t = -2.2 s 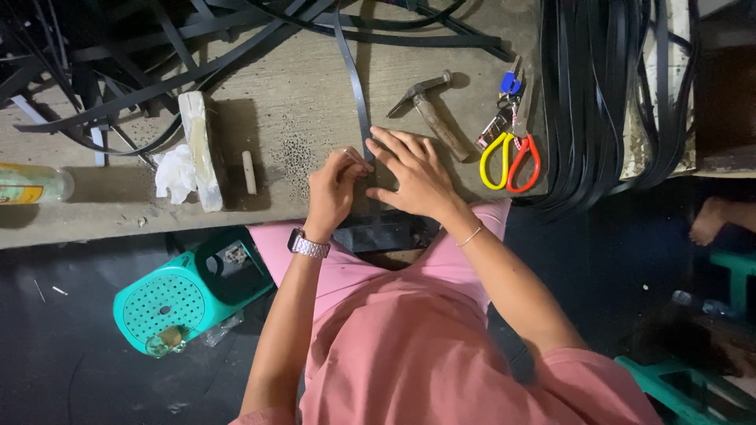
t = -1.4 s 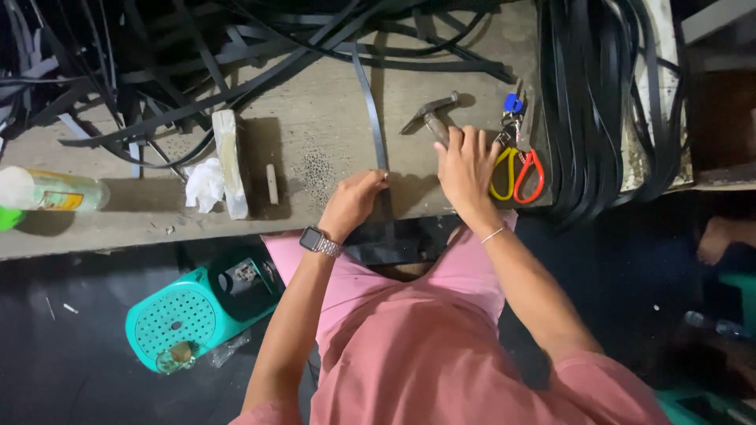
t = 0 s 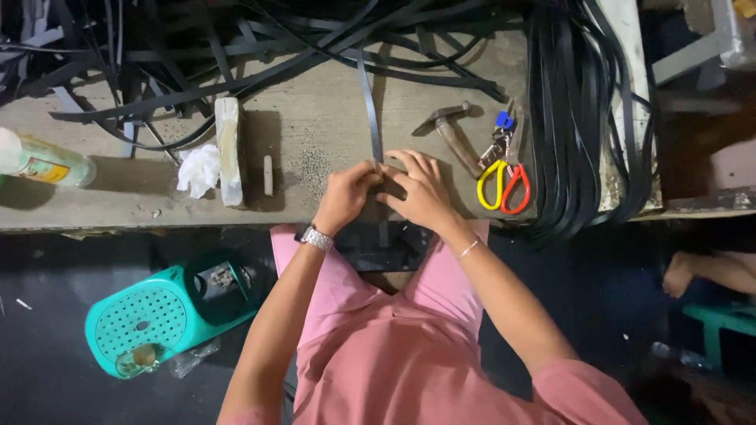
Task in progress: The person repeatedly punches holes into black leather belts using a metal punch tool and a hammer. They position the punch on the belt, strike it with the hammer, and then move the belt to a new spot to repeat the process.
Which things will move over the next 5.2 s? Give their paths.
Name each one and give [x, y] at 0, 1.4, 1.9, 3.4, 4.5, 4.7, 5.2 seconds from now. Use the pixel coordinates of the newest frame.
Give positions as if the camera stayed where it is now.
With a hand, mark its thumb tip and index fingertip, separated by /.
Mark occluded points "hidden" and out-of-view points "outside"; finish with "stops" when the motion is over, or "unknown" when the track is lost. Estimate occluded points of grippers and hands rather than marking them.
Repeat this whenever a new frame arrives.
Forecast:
wooden-handled hammer: [450, 135] [450, 135] [450, 135] [432, 150] [451, 122] stops
thin metal hole punch: [377, 169] [372, 156] [373, 155] [382, 164] [368, 147] [368, 146] [376, 155]
black leather belt: [376, 142] [379, 136] stops
left hand: [375, 175]/[379, 177] [374, 161]/[378, 165] [374, 160]/[379, 163] [372, 168]/[382, 170] [370, 150]/[375, 155] [371, 151]/[374, 155] [374, 160]/[378, 162]
right hand: [377, 197]/[380, 170] [378, 196]/[379, 160] [380, 197]/[380, 162] [425, 162]/[437, 159] [377, 189]/[378, 151] [379, 190]/[379, 151] [401, 160]/[410, 131]

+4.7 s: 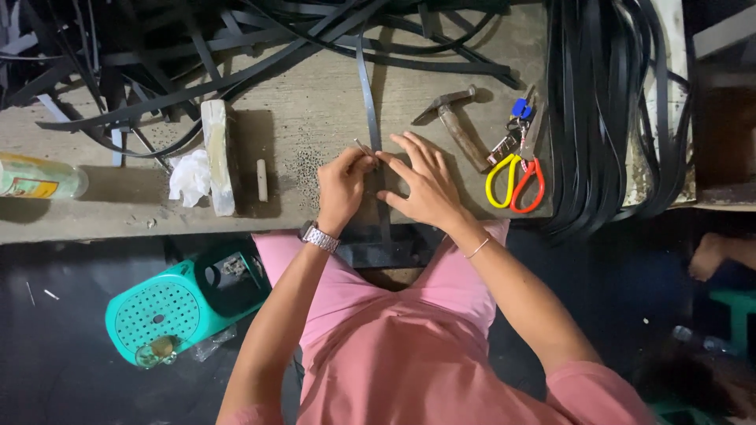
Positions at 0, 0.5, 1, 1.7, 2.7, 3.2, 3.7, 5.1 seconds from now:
wooden-handled hammer: [455, 125] [455, 125] [423, 147] [443, 122] [437, 121] [437, 121] [438, 122] [448, 122]
thin metal hole punch: [365, 150] [374, 157] [380, 159] [380, 159] [359, 144] [365, 147] [376, 157] [377, 154]
right hand: [379, 195]/[377, 154] [401, 163]/[410, 132] [417, 171]/[428, 153] [438, 139]/[449, 115] [374, 194]/[377, 153] [376, 195]/[380, 153] [440, 142]/[456, 128] [385, 170]/[381, 145]

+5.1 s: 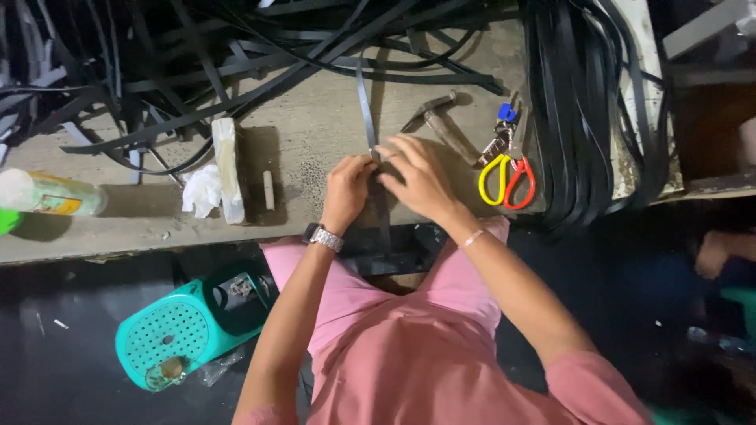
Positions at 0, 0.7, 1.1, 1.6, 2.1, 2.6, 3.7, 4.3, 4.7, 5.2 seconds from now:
thin metal hole punch: [374, 159] [362, 155] [365, 155] [367, 156] [374, 161] [377, 162] [373, 160] [360, 153] stops
right hand: [382, 174]/[377, 150] [375, 197]/[377, 158] [379, 197]/[376, 158] [376, 196]/[376, 158] [395, 170]/[401, 144] [416, 151]/[429, 143] [383, 174]/[382, 147] [378, 193]/[379, 162] [379, 208]/[385, 175] [378, 201]/[379, 164]

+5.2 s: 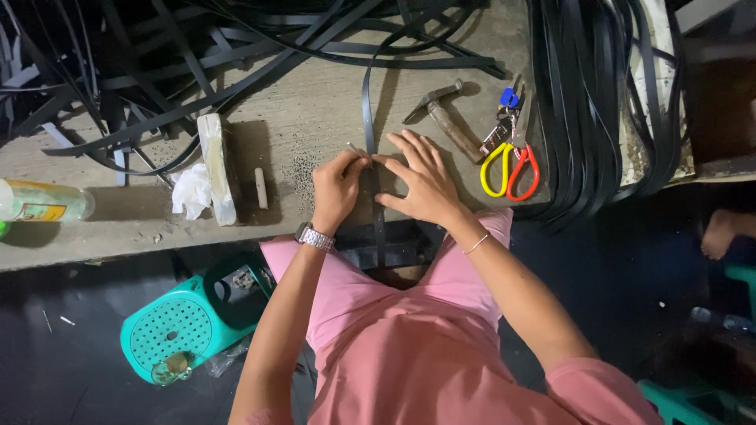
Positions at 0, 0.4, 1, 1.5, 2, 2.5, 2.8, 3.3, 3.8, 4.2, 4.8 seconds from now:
wooden-handled hammer: [443, 119] [443, 119] [443, 119] [443, 119] [431, 131] [412, 162] [449, 127] [445, 117] stops
thin metal hole punch: [358, 151] [361, 152] [362, 153] [370, 158] [375, 160] [376, 163] [376, 159] [372, 157] [357, 147] [362, 149] [363, 150]
right hand: [376, 197]/[376, 159] [376, 198]/[375, 160] [376, 199]/[374, 159] [397, 173]/[399, 145] [424, 157]/[442, 162] [411, 185]/[426, 165] [445, 145]/[462, 123] [370, 188]/[373, 152] [372, 196]/[375, 154] stops

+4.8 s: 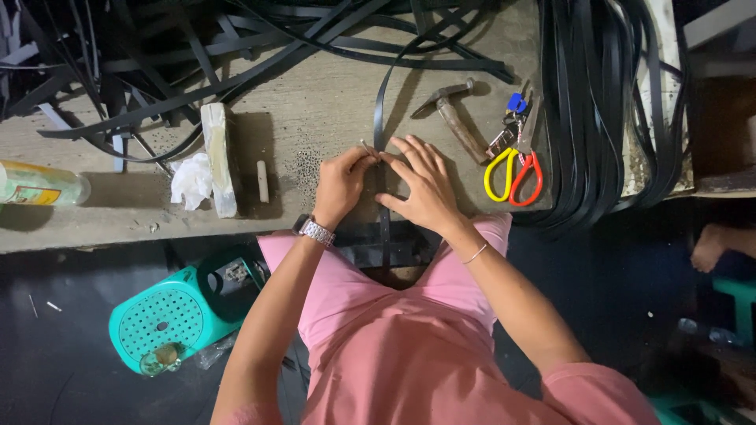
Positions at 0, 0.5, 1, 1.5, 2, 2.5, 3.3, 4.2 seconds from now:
wooden-handled hammer: [452, 119] [452, 119] [430, 138] [418, 152] [456, 126] stops
thin metal hole punch: [369, 149] [376, 155] [380, 156] [383, 158] [383, 155] [365, 148] [375, 154] [382, 162]
right hand: [376, 199]/[380, 153] [387, 177]/[393, 151] [425, 162]/[442, 147] [421, 176]/[428, 168] [392, 166]/[389, 138] [379, 197]/[381, 163] [378, 197]/[386, 164] [453, 133]/[466, 127]

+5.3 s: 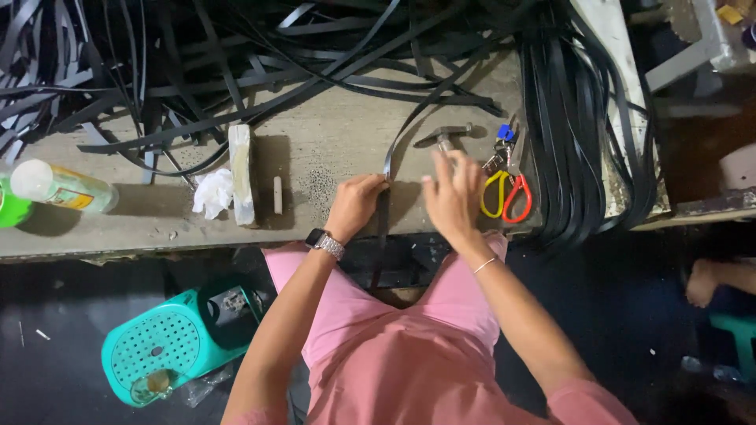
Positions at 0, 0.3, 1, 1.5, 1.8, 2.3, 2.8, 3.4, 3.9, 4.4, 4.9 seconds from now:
thin metal hole punch: [387, 179] [366, 171] [370, 246] [361, 246] [394, 259] [392, 268] [383, 269] [368, 185] [372, 180] [380, 187] [385, 192]
black leather belt: [387, 162] [388, 165] [380, 180] [375, 180] [405, 182] [374, 175] [379, 168] [377, 156] [378, 155] [378, 157] [379, 166]
left hand: [380, 182]/[386, 183] [362, 161]/[367, 168] [374, 247]/[381, 253] [363, 249]/[371, 254] [397, 271]/[402, 277] [393, 280]/[401, 291] [382, 280]/[385, 287] [374, 186]/[376, 190] [375, 184]/[379, 182] [380, 194]/[386, 195] [378, 195]/[384, 197]
right hand: [429, 176]/[434, 152] [382, 204]/[391, 172] [408, 188]/[404, 166] [391, 262]/[393, 268] [425, 127]/[414, 138] [365, 147]/[371, 119] [380, 236]/[375, 183] [380, 238]/[376, 182] [378, 234]/[376, 183] [380, 234]/[377, 184] [442, 168]/[452, 166]

